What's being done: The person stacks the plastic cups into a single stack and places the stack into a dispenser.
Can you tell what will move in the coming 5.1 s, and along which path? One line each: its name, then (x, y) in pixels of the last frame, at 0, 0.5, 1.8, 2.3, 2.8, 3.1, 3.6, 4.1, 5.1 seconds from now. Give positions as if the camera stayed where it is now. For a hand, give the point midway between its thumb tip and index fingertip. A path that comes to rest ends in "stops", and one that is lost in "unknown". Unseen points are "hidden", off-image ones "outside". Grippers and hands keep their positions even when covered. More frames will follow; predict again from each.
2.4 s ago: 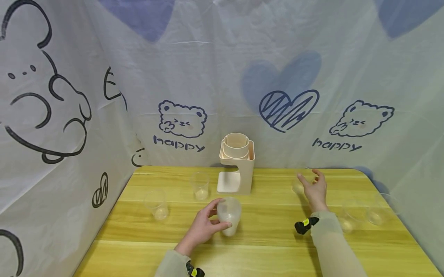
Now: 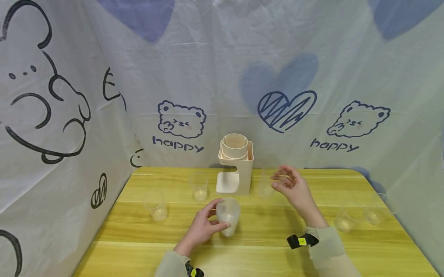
clear plastic cup: (269, 182) (254, 188) (232, 193) (230, 204) (228, 208) (228, 210) (227, 211) (228, 212) hidden
right hand: (271, 172) (257, 179) (236, 185) (234, 193) (233, 197) (232, 200) (231, 201) (232, 201) (241, 197)

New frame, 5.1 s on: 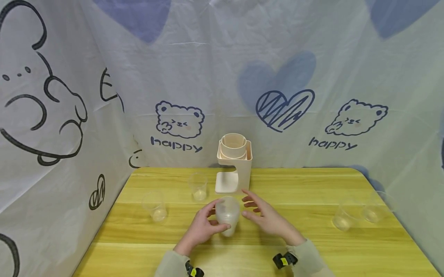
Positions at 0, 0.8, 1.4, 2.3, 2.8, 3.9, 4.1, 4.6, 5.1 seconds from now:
stack of clear plastic cups: (228, 215) (228, 215) (227, 215) (228, 215) (233, 217) (236, 213) (238, 215) stops
clear plastic cup: (345, 216) (345, 216) (345, 216) (343, 214) (326, 210) (278, 196) (270, 193) (248, 194) (242, 200)
left hand: (226, 208) (227, 209) (227, 208) (227, 209) (231, 209) (234, 207) stops
right hand: (240, 197) (290, 191) (329, 188) (334, 199) (320, 195) (280, 183) (271, 180) (251, 182) (241, 188)

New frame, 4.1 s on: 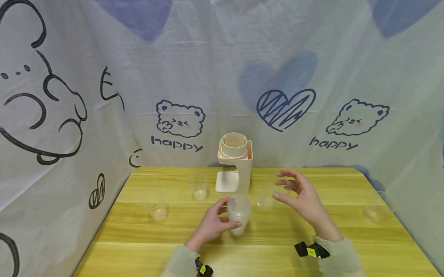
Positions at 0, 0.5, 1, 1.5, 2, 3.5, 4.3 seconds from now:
clear plastic cup: (271, 193) (250, 194) (243, 200) (241, 205) (240, 207) (239, 210) hidden
right hand: (272, 180) (252, 181) (241, 188) (240, 194) (239, 198) (239, 201) (247, 198)

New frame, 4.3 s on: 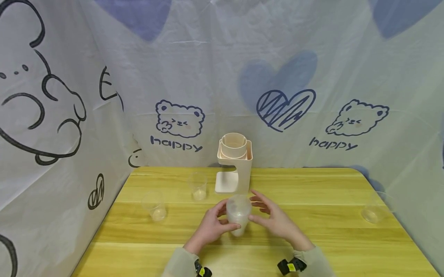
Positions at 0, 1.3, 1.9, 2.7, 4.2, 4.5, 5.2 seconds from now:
clear plastic cup: (376, 209) (376, 209) (376, 209) (376, 209) (364, 209) (344, 207) (316, 198)
right hand: (246, 199) (349, 182) (369, 189) (368, 198) (363, 192) (340, 188) (309, 183)

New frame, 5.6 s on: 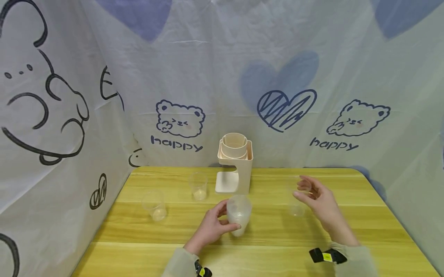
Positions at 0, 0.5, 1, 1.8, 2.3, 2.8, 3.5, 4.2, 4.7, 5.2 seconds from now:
clear plastic cup: (299, 197) (272, 195) (250, 193) (242, 195) (240, 203) (239, 207) (239, 209) hidden hidden hidden
right hand: (291, 180) (268, 180) (252, 181) (243, 185) (240, 193) (239, 198) (239, 200) (239, 203) stops

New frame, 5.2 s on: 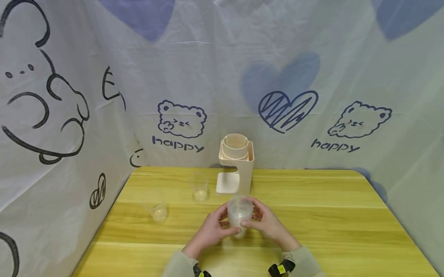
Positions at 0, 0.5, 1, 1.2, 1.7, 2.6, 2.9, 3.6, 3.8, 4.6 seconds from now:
clear plastic cup: (200, 189) (200, 189) (200, 189) (200, 189) (200, 189) (199, 189) (199, 190) (200, 194) (203, 197) (212, 190)
left hand: (236, 210) (221, 202) (197, 185) (193, 179) (197, 178) (198, 178) (198, 179) (199, 181) (201, 183) (211, 180)

